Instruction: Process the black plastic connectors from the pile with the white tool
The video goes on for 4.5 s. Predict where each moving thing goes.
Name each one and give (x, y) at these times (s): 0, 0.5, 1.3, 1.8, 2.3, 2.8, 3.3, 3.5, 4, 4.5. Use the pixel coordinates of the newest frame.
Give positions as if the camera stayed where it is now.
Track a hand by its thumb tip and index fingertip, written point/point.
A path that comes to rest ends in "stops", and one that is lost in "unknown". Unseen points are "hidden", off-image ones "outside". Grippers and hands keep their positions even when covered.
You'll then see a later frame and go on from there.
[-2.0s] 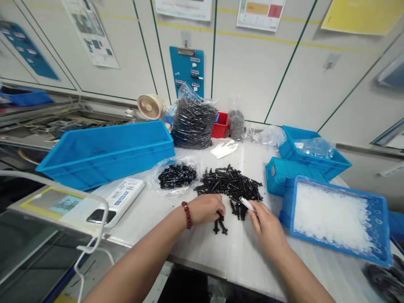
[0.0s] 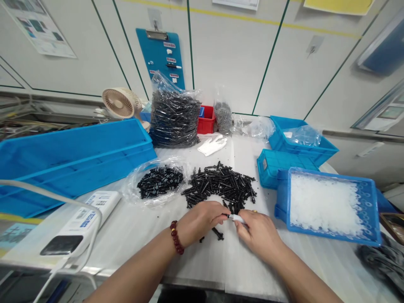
white tool: (238, 219) (239, 219) (240, 221) (240, 209) (243, 214) (243, 214) (239, 220) (240, 222) (238, 218) (241, 221)
black plastic connector: (218, 234) (218, 234) (218, 234) (218, 233) (216, 207) (220, 207) (224, 216) stops
left hand: (229, 216)/(229, 220) (228, 216)/(227, 221) (225, 219)/(229, 219) (213, 231)/(220, 229) (221, 210)/(222, 210) (222, 207)/(224, 209) (227, 216)/(228, 218) (228, 220)/(229, 220) (227, 213)/(231, 216) (229, 217)/(232, 220)
right hand: (238, 221)/(241, 226) (239, 221)/(243, 227) (236, 220)/(246, 227) (242, 211)/(242, 217) (243, 215)/(246, 223) (243, 215)/(245, 223) (239, 222)/(242, 228) (237, 222)/(244, 230) (240, 221)/(239, 226) (236, 221)/(244, 229)

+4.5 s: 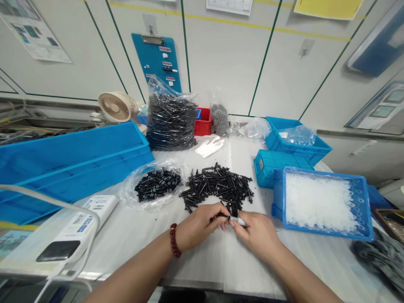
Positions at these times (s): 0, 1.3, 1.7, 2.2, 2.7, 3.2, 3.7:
white tool: (239, 221) (238, 210) (238, 212) (236, 217) (236, 223) (233, 219) (237, 222)
black plastic connector: hidden (204, 203) (208, 202) (218, 214) (220, 221) stops
left hand: (226, 217)/(229, 220) (199, 203)/(204, 202) (214, 204)/(215, 203) (218, 216)/(223, 216) (218, 223)/(224, 221) (218, 217)/(227, 218) (221, 220)/(227, 221)
right hand: (234, 221)/(242, 228) (238, 213)/(234, 212) (239, 214)/(240, 222) (238, 219)/(239, 226) (233, 223)/(238, 230) (236, 222)/(234, 227) (233, 222)/(241, 230)

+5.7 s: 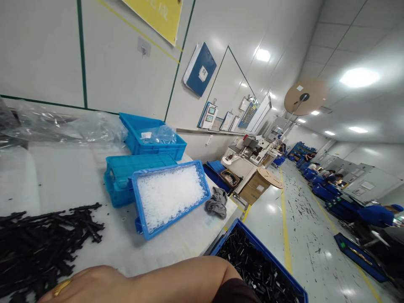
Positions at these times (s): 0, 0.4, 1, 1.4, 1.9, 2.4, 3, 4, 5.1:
white tool: hidden outside (38, 289) (44, 291) (46, 302) outside outside outside (44, 300)

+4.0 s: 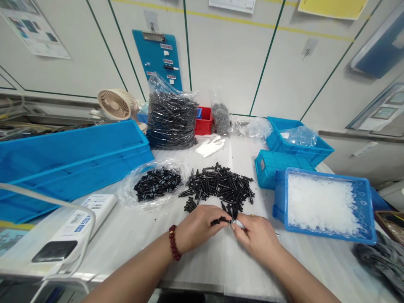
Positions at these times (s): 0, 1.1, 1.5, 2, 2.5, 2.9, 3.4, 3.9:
black plastic connector: hidden (207, 200) (211, 203) (221, 219) (220, 217) (220, 216) (221, 218) (210, 198)
left hand: (228, 222)/(231, 220) (203, 202)/(205, 203) (220, 205)/(222, 207) (231, 222)/(233, 219) (228, 219)/(235, 217) (227, 218)/(232, 217) (229, 219)/(234, 219) (218, 199)/(217, 204)
right hand: (235, 224)/(241, 230) (238, 220)/(234, 217) (239, 220)/(242, 228) (237, 225)/(236, 229) (237, 225)/(235, 228) (238, 224)/(237, 229) (236, 223)/(239, 230) (238, 219)/(243, 229)

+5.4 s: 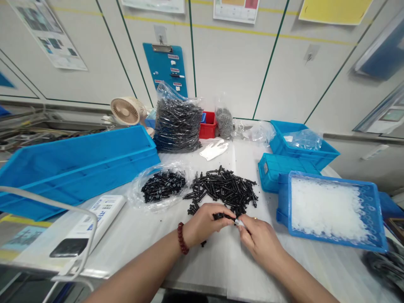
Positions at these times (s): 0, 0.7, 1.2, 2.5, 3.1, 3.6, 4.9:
black plastic connector: (224, 216) (224, 216) (223, 216) (177, 175) hidden hidden hidden
black plastic connector: hidden hidden hidden hidden (214, 200) (226, 216) (224, 219)
left hand: (233, 220)/(235, 219) (231, 219)/(236, 220) (230, 220)/(234, 220) (181, 178)/(179, 172) (214, 201)/(217, 199) (226, 219)/(229, 219) (228, 221)/(233, 224)
right hand: (241, 226)/(242, 233) (242, 227)/(236, 230) (242, 226)/(240, 232) (245, 223)/(240, 221) (245, 221)/(236, 213) (242, 226)/(238, 229) (241, 228)/(236, 231)

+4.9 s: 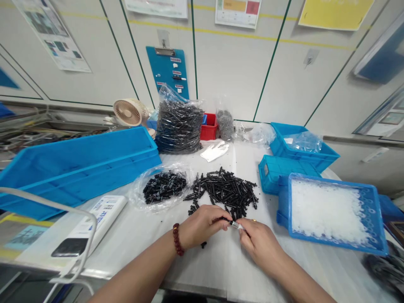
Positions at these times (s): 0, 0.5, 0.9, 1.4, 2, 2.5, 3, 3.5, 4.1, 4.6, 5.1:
white tool: (237, 226) (242, 229) (242, 228) (240, 222) (240, 221) (238, 226) (236, 229) (236, 226) (237, 226) (241, 229) (242, 218)
black plastic connector: hidden hidden hidden (212, 204) (216, 207) (223, 220) (223, 224) (222, 221) (222, 220) (224, 223) (196, 189)
left hand: (228, 222)/(233, 225) (229, 226)/(234, 226) (227, 226)/(232, 226) (205, 203)/(211, 204) (222, 210)/(222, 212) (221, 221)/(227, 222) (230, 229)/(230, 227) (230, 224)/(232, 224) (229, 223)/(231, 224) (232, 226)/(234, 228) (209, 189)/(204, 191)
right hand: (241, 229)/(236, 232) (239, 228)/(245, 237) (238, 229)/(243, 236) (241, 224)/(234, 218) (244, 225)/(237, 225) (242, 231)/(234, 230) (237, 232)/(236, 237) (242, 232)/(232, 232) (240, 230)/(235, 234) (237, 229)/(244, 239) (244, 222)/(238, 216)

